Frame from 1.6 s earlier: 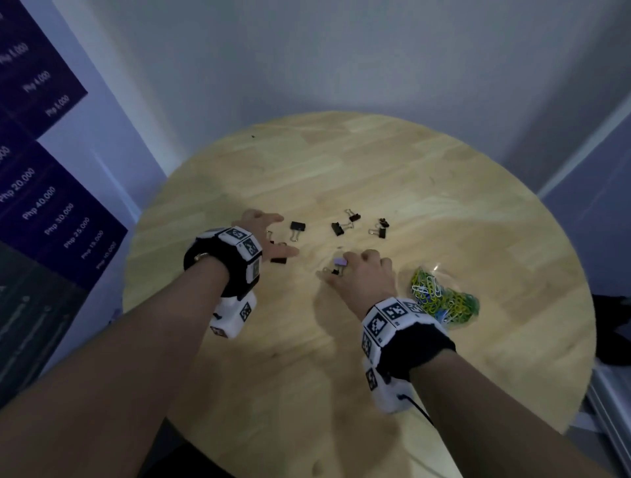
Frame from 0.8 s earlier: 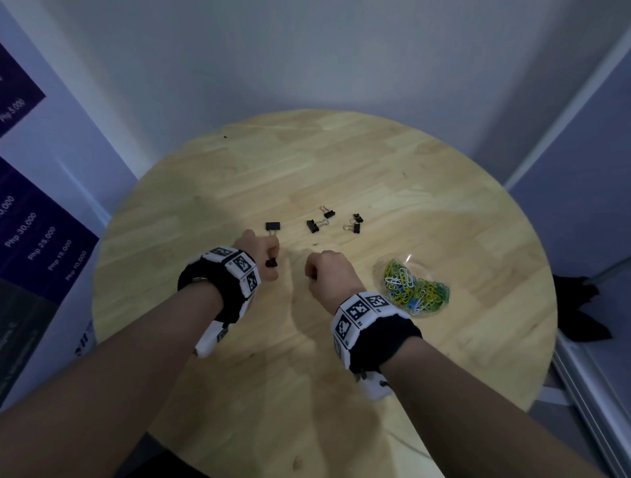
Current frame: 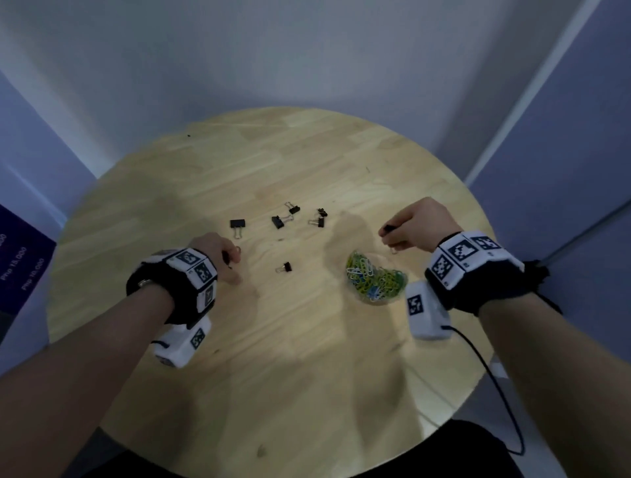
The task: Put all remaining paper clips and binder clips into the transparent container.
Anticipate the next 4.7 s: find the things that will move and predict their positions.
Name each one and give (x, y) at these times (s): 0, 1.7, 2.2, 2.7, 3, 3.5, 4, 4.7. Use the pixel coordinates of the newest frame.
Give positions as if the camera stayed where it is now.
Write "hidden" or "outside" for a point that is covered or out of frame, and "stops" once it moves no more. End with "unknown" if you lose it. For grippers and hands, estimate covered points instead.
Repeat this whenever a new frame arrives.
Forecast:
large black binder clip: (389, 230) (370, 259) stops

